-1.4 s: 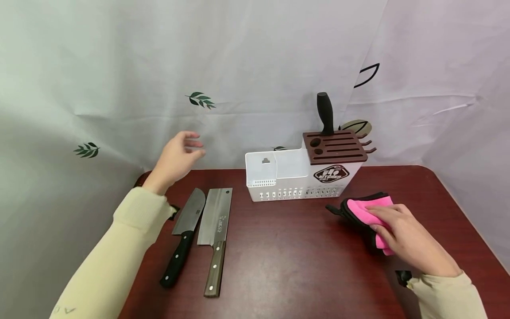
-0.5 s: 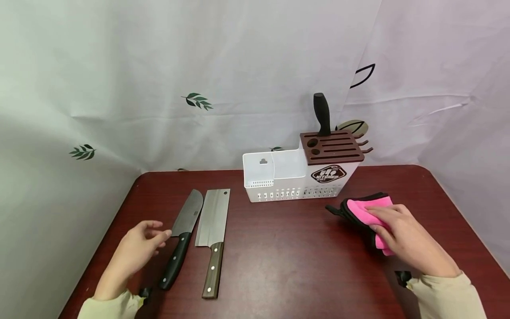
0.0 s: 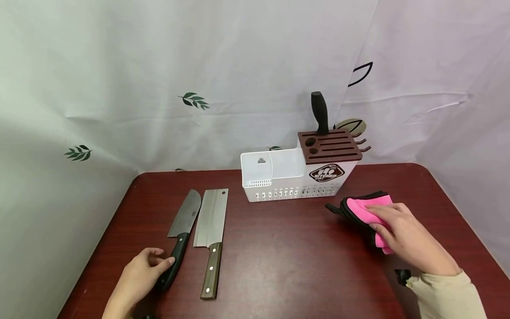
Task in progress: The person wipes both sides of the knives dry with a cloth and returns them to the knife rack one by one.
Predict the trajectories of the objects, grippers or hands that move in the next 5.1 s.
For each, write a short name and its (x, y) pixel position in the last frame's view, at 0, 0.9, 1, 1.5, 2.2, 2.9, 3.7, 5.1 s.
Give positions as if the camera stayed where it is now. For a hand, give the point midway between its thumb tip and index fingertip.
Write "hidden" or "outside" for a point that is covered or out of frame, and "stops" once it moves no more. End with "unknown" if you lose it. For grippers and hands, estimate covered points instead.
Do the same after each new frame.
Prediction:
black-handled knife with curved blade: (182, 234) (181, 234) (181, 234) (180, 234) (177, 230) (176, 225) (207, 219) (245, 229)
pink cloth with black trim: (369, 217) (370, 218) (369, 218) (370, 218) (372, 219) (369, 218) (351, 218) (312, 220)
left hand: (162, 258) (168, 265) (168, 265) (167, 265) (164, 257) (162, 254) (191, 253) (223, 267)
right hand: (367, 220) (368, 221) (367, 221) (368, 221) (370, 222) (367, 222) (351, 221) (313, 229)

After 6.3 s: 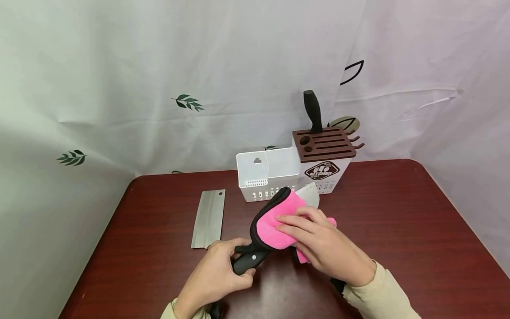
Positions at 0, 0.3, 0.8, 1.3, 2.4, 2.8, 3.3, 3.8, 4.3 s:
black-handled knife with curved blade: (269, 245) (268, 245) (268, 246) (268, 246) (277, 234) (276, 234) (275, 234) (271, 231) (267, 228)
pink cloth with black trim: (287, 222) (286, 222) (287, 222) (287, 223) (297, 212) (303, 207) (312, 203) (318, 201) (314, 206)
right hand: (282, 236) (281, 236) (281, 235) (280, 236) (289, 220) (297, 215) (306, 207) (311, 204) (307, 214)

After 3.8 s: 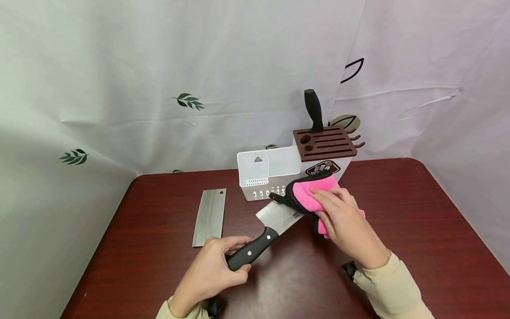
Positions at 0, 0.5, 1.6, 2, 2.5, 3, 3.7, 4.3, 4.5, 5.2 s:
black-handled knife with curved blade: (272, 229) (268, 227) (265, 242) (270, 239) (277, 233) (277, 232) (269, 227) (263, 222) stops
pink cloth with black trim: (319, 200) (314, 205) (291, 218) (291, 216) (299, 208) (315, 200) (331, 192) (333, 190) (332, 190) (326, 191)
left hand: (248, 261) (245, 260) (250, 261) (253, 262) (253, 266) (252, 265) (250, 258) (245, 252) stops
right hand: (311, 203) (308, 213) (285, 230) (283, 225) (292, 216) (308, 204) (325, 198) (328, 196) (327, 196) (322, 197)

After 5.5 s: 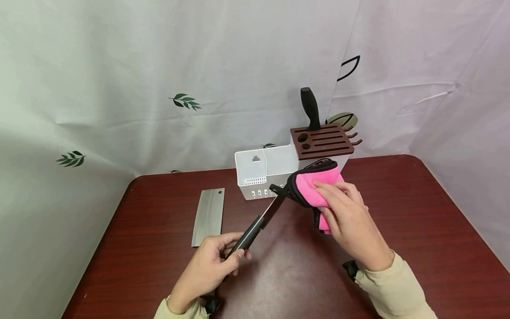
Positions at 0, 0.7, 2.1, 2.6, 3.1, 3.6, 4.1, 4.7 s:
black-handled knife with curved blade: (263, 219) (265, 219) (263, 229) (267, 224) (263, 221) (256, 218) (256, 222) (260, 233)
pink cloth with black trim: (320, 191) (312, 193) (290, 208) (306, 197) (306, 197) (290, 210) (285, 214) (287, 209)
left hand: (244, 251) (248, 255) (248, 264) (249, 265) (245, 260) (242, 256) (245, 260) (250, 264)
right hand: (316, 198) (308, 202) (282, 219) (300, 203) (300, 204) (286, 220) (282, 225) (282, 221)

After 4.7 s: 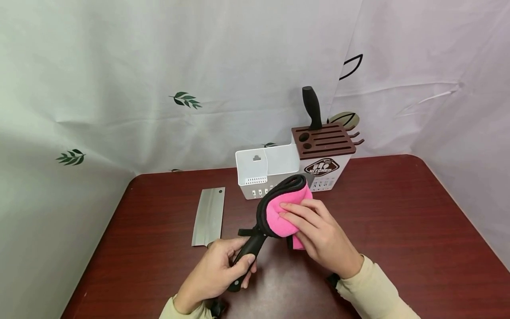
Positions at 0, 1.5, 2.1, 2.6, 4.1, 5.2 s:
black-handled knife with curved blade: (261, 233) (266, 224) (262, 220) (258, 218) (270, 225) (256, 199)
pink cloth with black trim: (288, 209) (309, 196) (304, 201) (293, 211) (310, 197) (347, 181)
left hand: (250, 265) (246, 265) (244, 261) (243, 258) (249, 264) (225, 228)
right hand: (283, 222) (303, 203) (299, 208) (288, 220) (304, 204) (341, 184)

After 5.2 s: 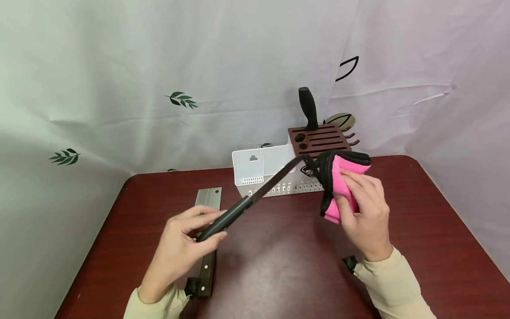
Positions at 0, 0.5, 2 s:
black-handled knife with curved blade: (253, 199) (250, 161) (286, 126)
pink cloth with black trim: (342, 182) (360, 176) (365, 174)
left hand: (221, 228) (215, 184) (255, 120)
right hand: (336, 184) (356, 176) (362, 174)

